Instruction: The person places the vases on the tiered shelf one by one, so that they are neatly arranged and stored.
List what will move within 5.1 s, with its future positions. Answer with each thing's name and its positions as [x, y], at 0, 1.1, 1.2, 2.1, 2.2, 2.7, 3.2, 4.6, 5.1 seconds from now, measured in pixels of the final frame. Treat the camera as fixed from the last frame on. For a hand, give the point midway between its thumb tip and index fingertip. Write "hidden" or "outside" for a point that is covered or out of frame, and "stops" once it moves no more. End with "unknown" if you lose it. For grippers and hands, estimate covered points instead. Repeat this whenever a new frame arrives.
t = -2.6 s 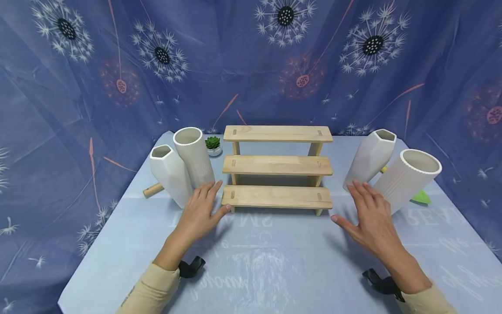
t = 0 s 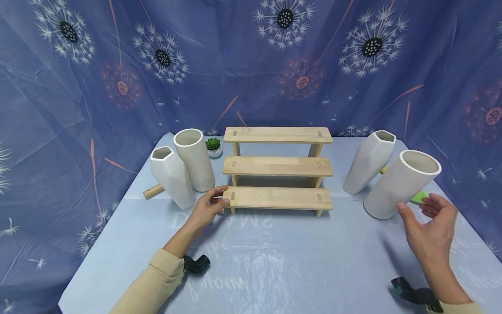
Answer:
white ribbed cylindrical vase: [402, 183] [402, 183] [402, 183] [402, 183] [402, 183] [402, 183] [402, 184] [388, 183] [374, 177]
right hand: [421, 200] [409, 190] [408, 189] [403, 188] [403, 189] [404, 188] [404, 188] [385, 187] [369, 181]

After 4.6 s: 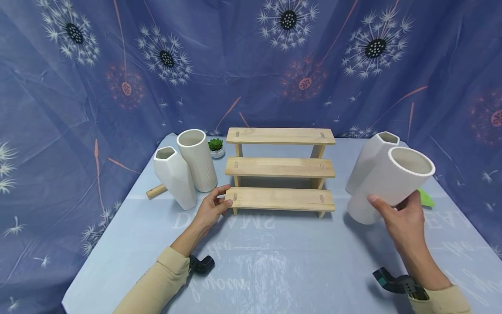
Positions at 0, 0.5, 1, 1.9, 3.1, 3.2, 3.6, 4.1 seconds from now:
white ribbed cylindrical vase: [391, 184] [377, 178] [356, 175] [332, 172] [319, 172] [318, 172] [316, 172] [314, 172]
right hand: [389, 188] [373, 182] [353, 177] [330, 174] [318, 174] [317, 175] [315, 174] [313, 174]

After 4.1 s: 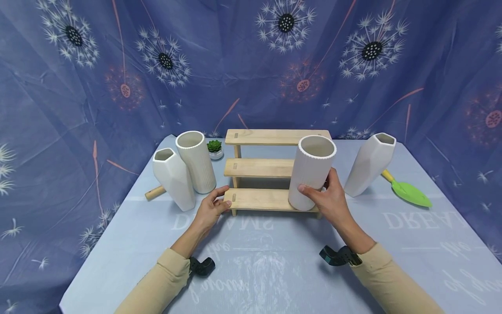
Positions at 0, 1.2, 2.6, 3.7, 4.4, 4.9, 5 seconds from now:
right hand: [311, 175] [314, 179] [337, 188] [332, 195] [327, 198] stops

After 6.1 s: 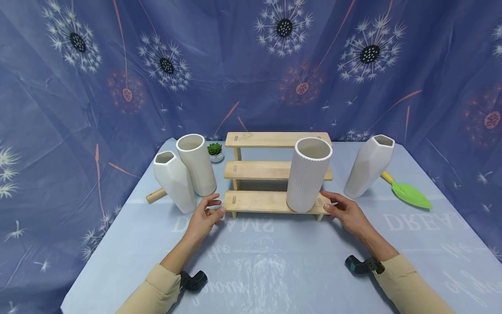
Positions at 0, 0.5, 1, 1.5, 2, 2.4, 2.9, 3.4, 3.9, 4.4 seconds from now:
left hand: [221, 203] [212, 207] [197, 204] [173, 203] [160, 200] [162, 193] [167, 187] [171, 186] stops

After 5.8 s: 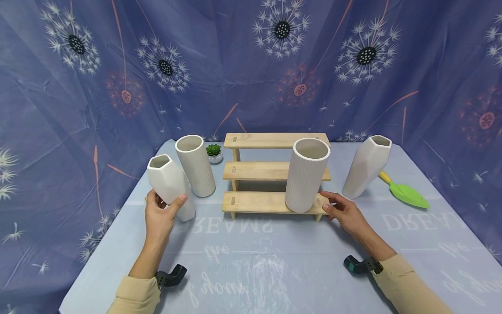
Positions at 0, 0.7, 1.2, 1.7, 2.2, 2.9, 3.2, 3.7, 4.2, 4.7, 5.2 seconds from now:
white faceted vase: [171, 187] [186, 183] [204, 179] [224, 175] [237, 174] [245, 173] stops
left hand: [172, 192] [188, 190] [206, 184] [225, 181] [238, 179] [246, 178] [248, 176] [247, 177] [248, 176] [246, 177] [235, 182]

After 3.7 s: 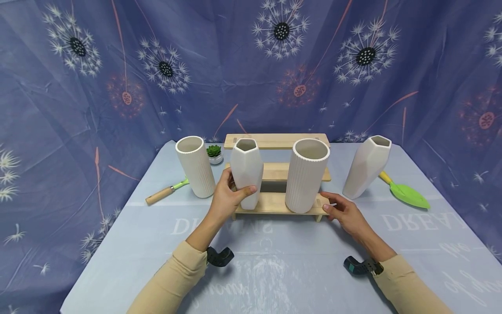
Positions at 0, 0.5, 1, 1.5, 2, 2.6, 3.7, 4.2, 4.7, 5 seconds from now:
left hand: [247, 177] [248, 177] [246, 177] [235, 182] [221, 189] [203, 186] [189, 174] [189, 170] [192, 167] [193, 167]

